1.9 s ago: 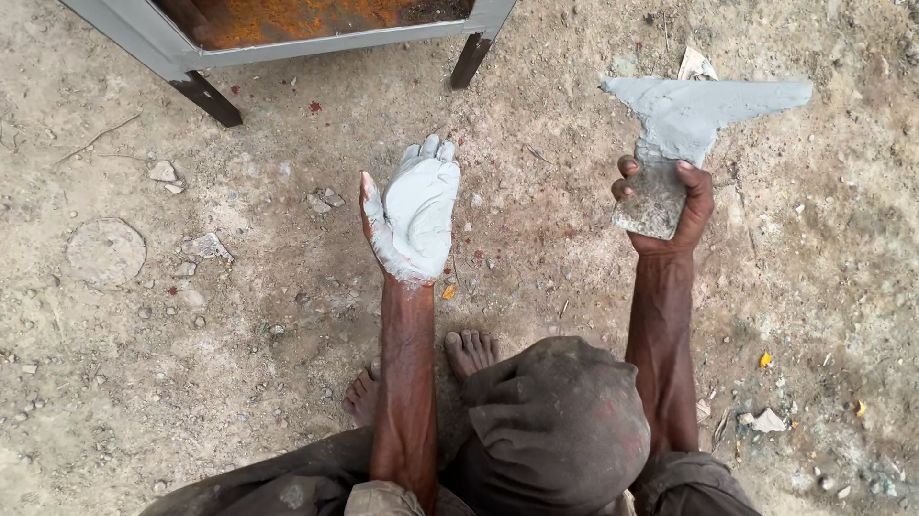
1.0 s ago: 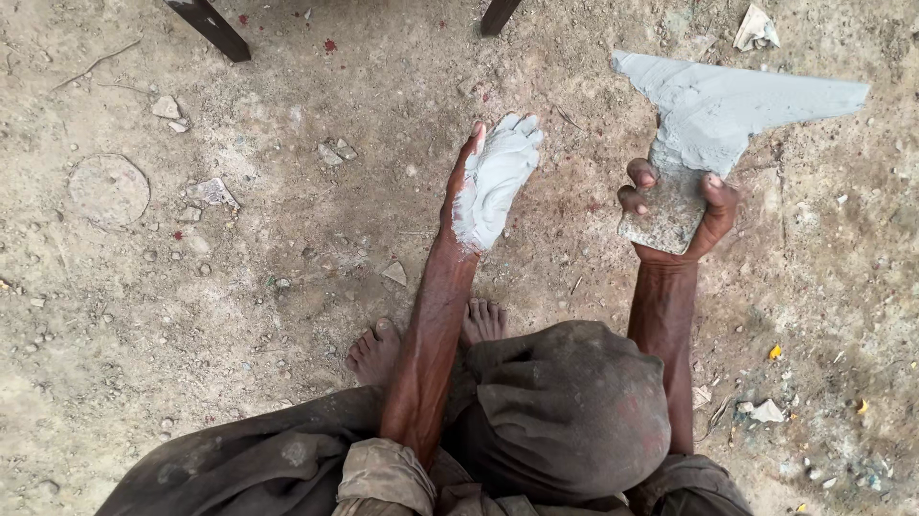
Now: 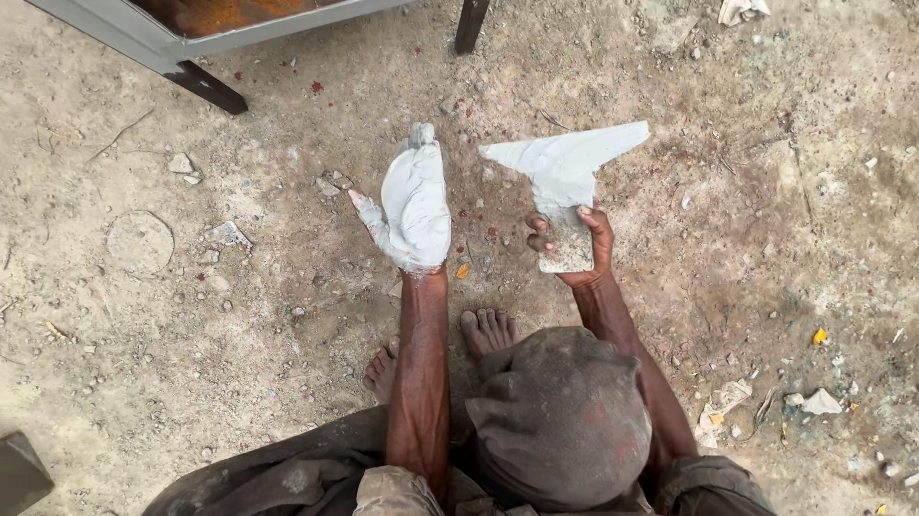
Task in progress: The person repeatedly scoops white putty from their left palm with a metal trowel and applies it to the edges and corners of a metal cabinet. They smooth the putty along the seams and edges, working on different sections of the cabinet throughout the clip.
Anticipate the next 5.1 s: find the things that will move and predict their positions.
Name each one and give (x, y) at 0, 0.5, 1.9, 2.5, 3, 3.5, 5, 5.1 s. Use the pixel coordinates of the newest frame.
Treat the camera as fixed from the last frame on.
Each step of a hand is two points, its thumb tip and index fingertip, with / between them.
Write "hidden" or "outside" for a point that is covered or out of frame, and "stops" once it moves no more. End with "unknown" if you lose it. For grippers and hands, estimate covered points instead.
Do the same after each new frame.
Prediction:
T-shaped metal putty trowel: (563, 183) (475, 206) outside (544, 144) (520, 210) (495, 236) (534, 136) (533, 132)
lump of white putty: (416, 204) (435, 169) (434, 174) (419, 145) (483, 200) (477, 215) (399, 172) (373, 164)
left hand: (332, 174)/(399, 130) (368, 166)/(424, 117) (360, 149)/(423, 90) (349, 100)/(435, 64) (472, 93)/(477, 66) (336, 94)/(439, 57) (312, 154)/(387, 93) (277, 143)/(357, 75)
right hand: (582, 214)/(552, 185) (503, 252)/(491, 197) (688, 93)/outside (571, 174)/(546, 124) (568, 189)/(490, 204) (546, 215)/(482, 240) (561, 170)/(517, 140) (563, 151)/(530, 137)

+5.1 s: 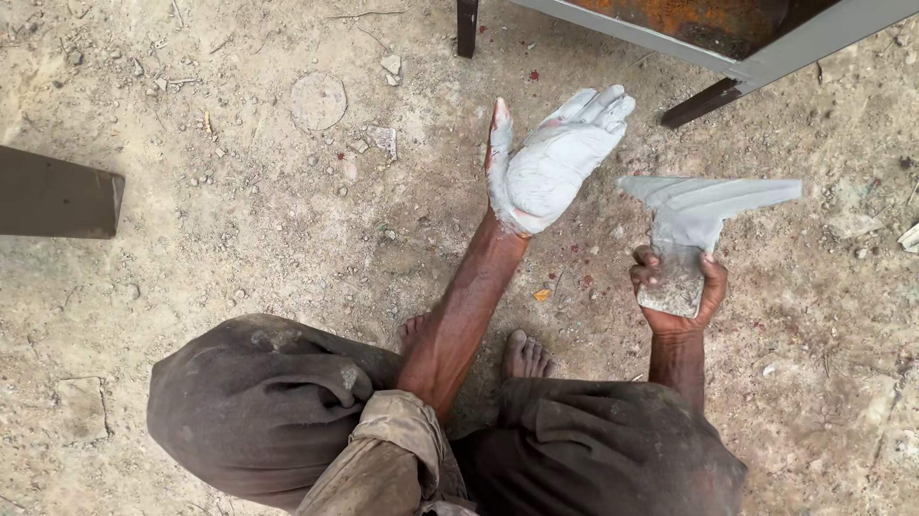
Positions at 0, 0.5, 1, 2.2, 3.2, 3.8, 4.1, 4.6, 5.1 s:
T-shaped metal putty trowel: (685, 229) (591, 160) (436, 58) (449, 138) (436, 220) (430, 204) (442, 149) (419, 140) (383, 122)
lump of white putty: (553, 168) (414, 90) outside (382, 93) (462, 183) (451, 176) (455, 128) (361, 51) (389, 81)
left hand: (499, 104)/(593, 95) (342, 62)/(397, 29) outside (384, 29)/(426, 71) (546, 135)/(599, 138) (458, 32)/(502, 111) (450, 74)/(493, 115) outside (426, 13)/(441, 48)
right hand: (703, 261)/(677, 232) (607, 187)/(586, 153) (467, 76)/(432, 40) (440, 152)/(456, 136) (454, 245)/(444, 201) (454, 251)/(424, 183) (400, 187)/(460, 142) (389, 189)/(422, 136) (358, 159)/(408, 119)

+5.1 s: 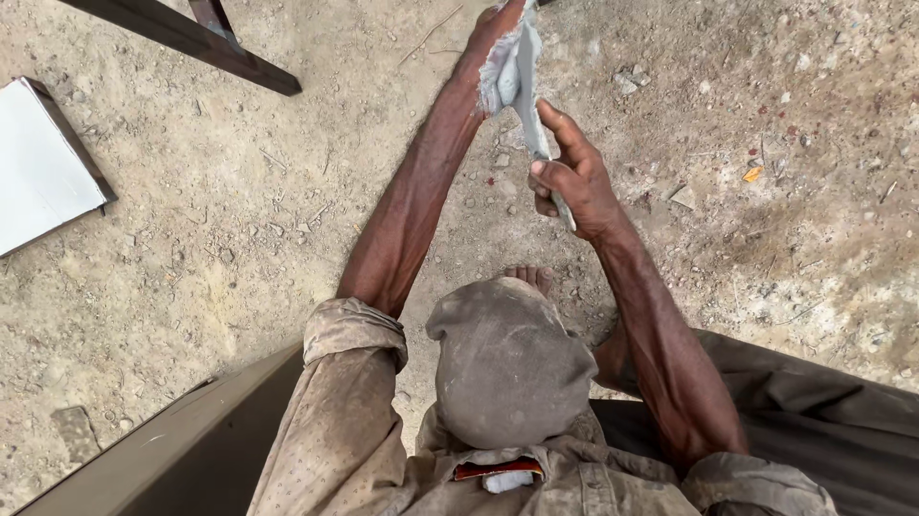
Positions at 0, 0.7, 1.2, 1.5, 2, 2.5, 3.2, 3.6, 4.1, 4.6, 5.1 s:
T-shaped metal putty trowel: (534, 122) (565, 10) (539, 2) outside outside (471, 93) (540, 57) (603, 74) (618, 126) (582, 102) outside
lump of white putty: (504, 79) (413, 140) (405, 174) (401, 180) (367, 158) (441, 64) (404, 166) (441, 150) (483, 80) (438, 35) (403, 146)
left hand: outside/(538, 8) (389, 66)/(444, 80) (383, 108)/(431, 123) (377, 122)/(423, 135) (326, 90)/(383, 91) (377, 3)/outside (350, 121)/(403, 99) (387, 101)/(441, 80) (432, 12)/outside outside (376, 86)/(430, 89)
right hand: (540, 173)/(551, 102) (542, 27)/outside (505, 7)/outside outside outside (475, 173)/(482, 90) (550, 111)/(549, 49) (585, 128)/(601, 65) (622, 156)/(627, 118) (585, 128)/(579, 84) outside

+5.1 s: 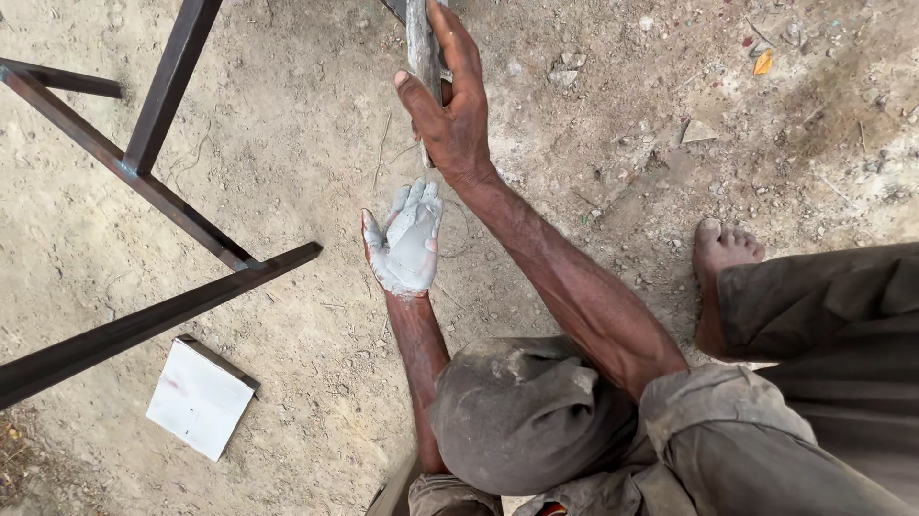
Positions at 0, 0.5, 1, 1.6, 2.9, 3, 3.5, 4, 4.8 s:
T-shaped metal putty trowel: (422, 50) (409, 48) (368, 71) (448, 164) (404, 13) (400, 16) (379, 10) (345, 59) (481, 150)
lump of white putty: (409, 244) (417, 260) (392, 265) (411, 182) (396, 240) (397, 243) (397, 259) (349, 241) (334, 175)
left hand: (362, 216)/(405, 186) (372, 233)/(412, 205) (339, 243)/(375, 207) (337, 179)/(389, 114) (347, 213)/(384, 182) (348, 218)/(385, 187) (351, 240)/(384, 205) (283, 228)/(311, 183) (246, 195)/(288, 97)
right hand: (401, 75)/(436, 17) (383, 67)/(428, 5) (327, 103)/(388, 37) (480, 227)/(445, 152) (383, 54)/outside (377, 53)/outside (345, 35)/outside (328, 122)/(359, 24) (506, 199)/(476, 120)

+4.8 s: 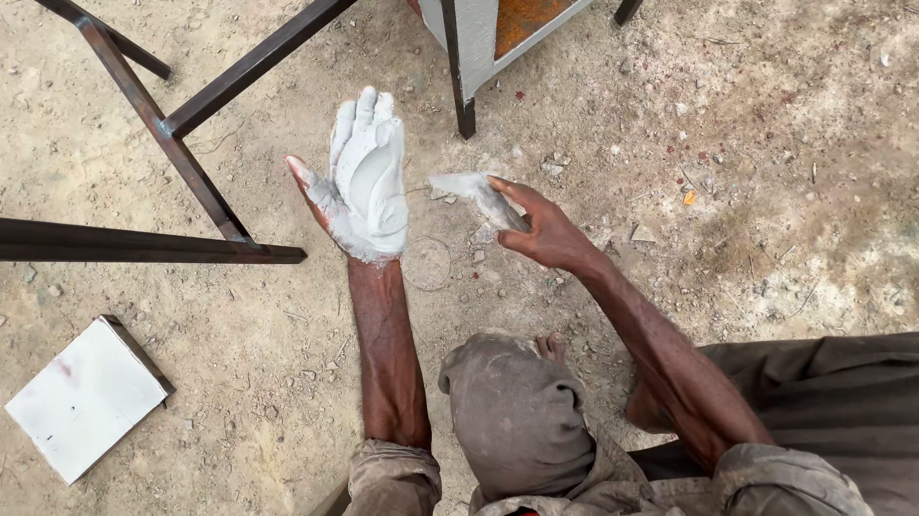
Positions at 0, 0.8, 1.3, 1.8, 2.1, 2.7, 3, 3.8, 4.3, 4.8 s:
T-shaped metal putty trowel: (488, 198) (485, 49) (466, 35) (431, 39) (414, 50) (412, 206) (483, 178) outside outside outside
lump of white putty: (370, 179) (389, 236) (387, 251) (375, 264) (351, 237) (387, 177) (378, 167) (389, 228) (388, 243) (376, 249)
left hand: (298, 168)/(355, 111) (348, 200)/(395, 178) (349, 217)/(393, 196) (332, 232)/(374, 209) (300, 203)/(333, 176) (318, 184)/(368, 132) (293, 142)/(370, 92) (350, 192)/(395, 171) (352, 207)/(395, 188) (337, 214)/(379, 194)
right hand: (500, 240)/(490, 175) (475, 85)/(510, 36) (442, 53)/(490, 5) (397, 46)/(471, 6) (362, 64)/(452, 11) (467, 266)/(429, 204) (494, 224)/(483, 160) outside outside outside

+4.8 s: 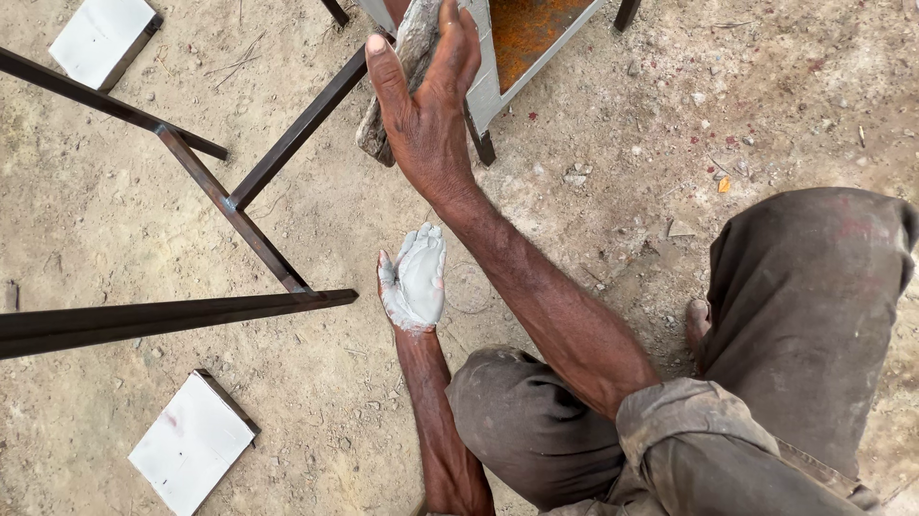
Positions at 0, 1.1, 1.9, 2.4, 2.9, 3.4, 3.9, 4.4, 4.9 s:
T-shaped metal putty trowel: (412, 46) (502, 204) (493, 10) outside outside (404, 14) (508, 163) (510, 176) outside
lump of white putty: (418, 281) (382, 218) (414, 233) (421, 250) (415, 258) (414, 233) (437, 215) (383, 220) (428, 271)
left hand: (379, 255)/(413, 230) (314, 215)/(357, 152) (374, 204)/(412, 178) (381, 218)/(419, 192) (374, 231)/(411, 203) (369, 205)/(406, 172) (374, 197)/(426, 146) (311, 216)/(355, 150) (377, 256)/(411, 220)
right hand: (377, 69)/(452, 9) (516, 248)/(491, 189) (487, 38)/outside outside outside (398, 50)/outside (528, 236)/(503, 152) (533, 227)/(515, 167) (467, 7)/outside

